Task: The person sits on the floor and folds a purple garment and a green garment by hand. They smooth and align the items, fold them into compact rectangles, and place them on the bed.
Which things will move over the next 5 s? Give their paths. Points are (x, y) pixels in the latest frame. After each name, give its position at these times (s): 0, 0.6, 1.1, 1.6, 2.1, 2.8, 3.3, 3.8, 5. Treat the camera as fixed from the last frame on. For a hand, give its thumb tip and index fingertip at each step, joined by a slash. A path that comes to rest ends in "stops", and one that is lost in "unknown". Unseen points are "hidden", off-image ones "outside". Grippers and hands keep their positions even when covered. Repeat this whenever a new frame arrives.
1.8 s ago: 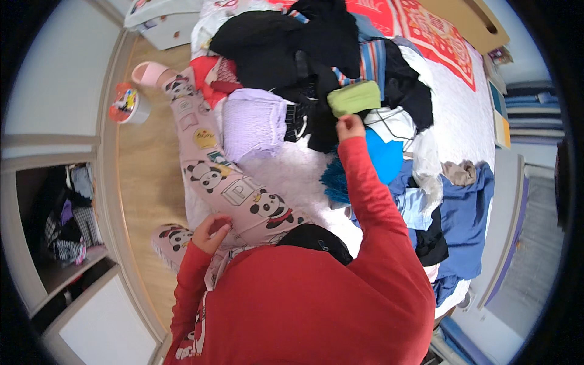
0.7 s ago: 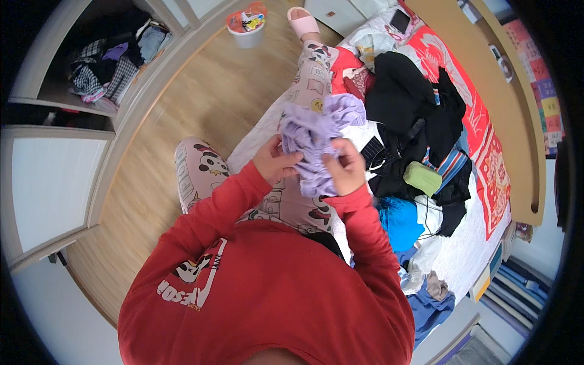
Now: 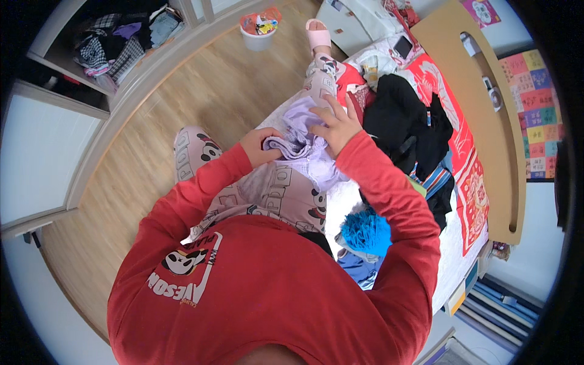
lilac smocked top: (304, 144) (162, 66) (127, 94) (177, 76) (145, 115) (181, 186) (169, 102) (166, 165) (196, 170)
left hand: (276, 155)/(283, 141) (155, 31)/(164, 5) (125, 36)/(119, 24) (193, 106)/(213, 75) (131, 107)/(135, 95) (199, 199)/(199, 184) (79, 104)/(82, 92) (138, 226)/(142, 210) (249, 186)/(253, 183)
right hand: (330, 140)/(310, 124) (281, 68)/(265, 42) outside outside (274, 104)/(264, 80) (225, 183)/(228, 174) outside (345, 193)/(334, 184) (234, 164)/(237, 144)

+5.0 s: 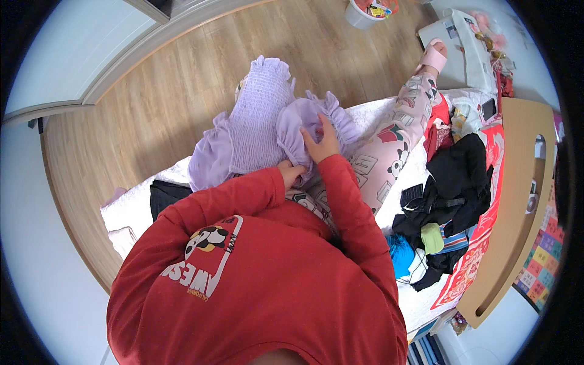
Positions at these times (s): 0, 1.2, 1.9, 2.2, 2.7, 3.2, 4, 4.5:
lilac smocked top: (265, 128) (281, 118) (284, 123) (284, 121) (262, 129) (259, 153) (249, 167) (250, 167)
left hand: (306, 166)/(309, 163) (280, 170)/(288, 141) (243, 167)/(272, 156) (255, 170)/(283, 140) (228, 168)/(235, 143) (241, 204)/(251, 178) (224, 182)/(227, 170) (224, 170)/(223, 157)
right hand: (302, 135)/(314, 116) (260, 173)/(258, 160) (300, 172)/(287, 155) (297, 172)/(296, 151) (276, 163)/(270, 154) (270, 195)/(257, 183) (265, 149)/(264, 139) (276, 136)/(275, 121)

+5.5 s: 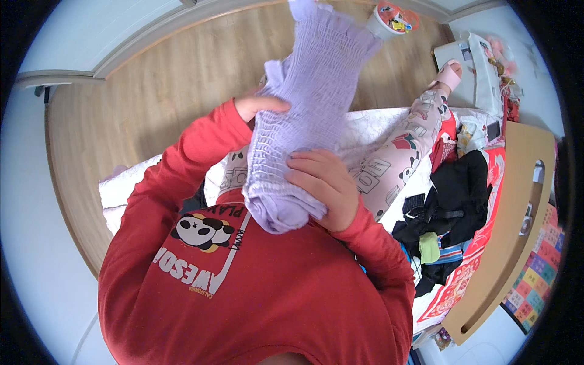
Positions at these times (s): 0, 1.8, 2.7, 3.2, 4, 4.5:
lilac smocked top: (301, 119) (276, 131) (269, 148) (271, 149) (278, 73) (289, 108)
left hand: (284, 111)/(300, 106) (278, 86)/(279, 81) (260, 104)/(262, 104) (271, 111)/(274, 103) (248, 105)/(243, 51) (264, 151)/(280, 142)
right hand: (298, 195)/(288, 174) (311, 90)/(314, 93) (306, 116)/(304, 107) (300, 98)/(307, 95) (293, 117)/(273, 106) (298, 157)/(293, 136)

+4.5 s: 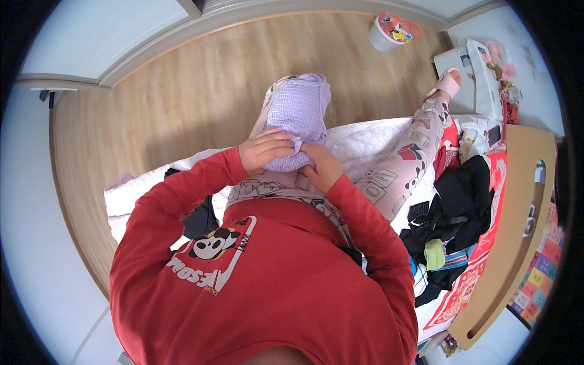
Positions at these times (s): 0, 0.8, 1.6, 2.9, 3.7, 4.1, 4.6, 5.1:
lilac smocked top: (297, 119) (294, 115) (296, 107) (304, 92) (292, 175) (294, 180) (296, 182) (292, 179)
left hand: (273, 161)/(290, 152) (280, 155)/(291, 133) (295, 140)/(293, 123) (290, 95)/(309, 73) (267, 174)/(286, 162) (268, 188)/(285, 172) (271, 185)/(284, 166) (260, 179)/(263, 170)
right hand: (306, 167)/(302, 146) (297, 153)/(298, 145) (298, 149)/(297, 133) (305, 108)/(312, 81) (300, 166)/(296, 145) (314, 183)/(321, 162) (318, 180)/(320, 175) (323, 179)/(319, 174)

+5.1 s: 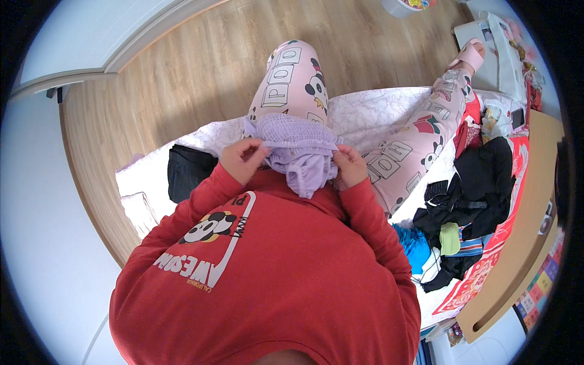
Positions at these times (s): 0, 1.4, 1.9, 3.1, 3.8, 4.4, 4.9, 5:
lilac smocked top: (297, 151) (328, 126) (424, 24) (504, 161) (465, 104) (386, 131) (367, 117) (372, 123)
left hand: (263, 152)/(266, 142) (330, 88)/(328, 71) unknown
right hand: (332, 151)/(328, 145) (360, 98)/(354, 81) (514, 94)/(515, 60) (526, 154)/(544, 99) (503, 126)/(511, 82) (451, 129)/(457, 82) (380, 208)/(387, 191) (381, 223)/(387, 205)

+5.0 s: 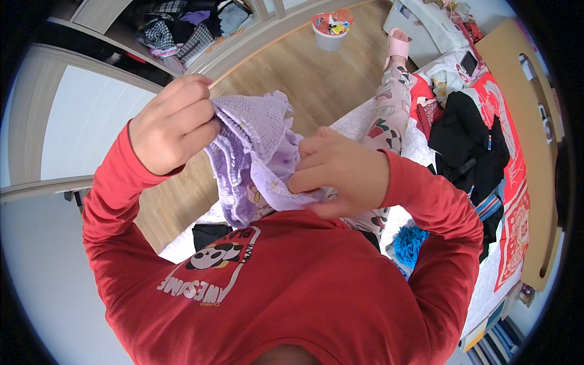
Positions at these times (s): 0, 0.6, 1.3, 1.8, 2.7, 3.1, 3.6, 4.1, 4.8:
lilac smocked top: (257, 153) (254, 127) (265, 116) (305, 118) (271, 160) (269, 160) (278, 166) (278, 162) (278, 168)
left hand: (202, 142)/(210, 123) (203, 123)/(198, 105) (233, 71)/(213, 72) (209, 124)/(202, 104) (245, 196)/(249, 186) (278, 201)/(284, 183) (243, 143)/(252, 146) (245, 132)/(254, 133) (246, 143)/(247, 136)
right hand: (317, 210)/(309, 195) (342, 127)/(344, 116) (296, 144)/(302, 118) (376, 87)/(364, 61) (303, 213)/(291, 206) (319, 208)/(306, 204) (267, 122)/(281, 121) (274, 121)/(281, 120) (277, 124)/(272, 122)

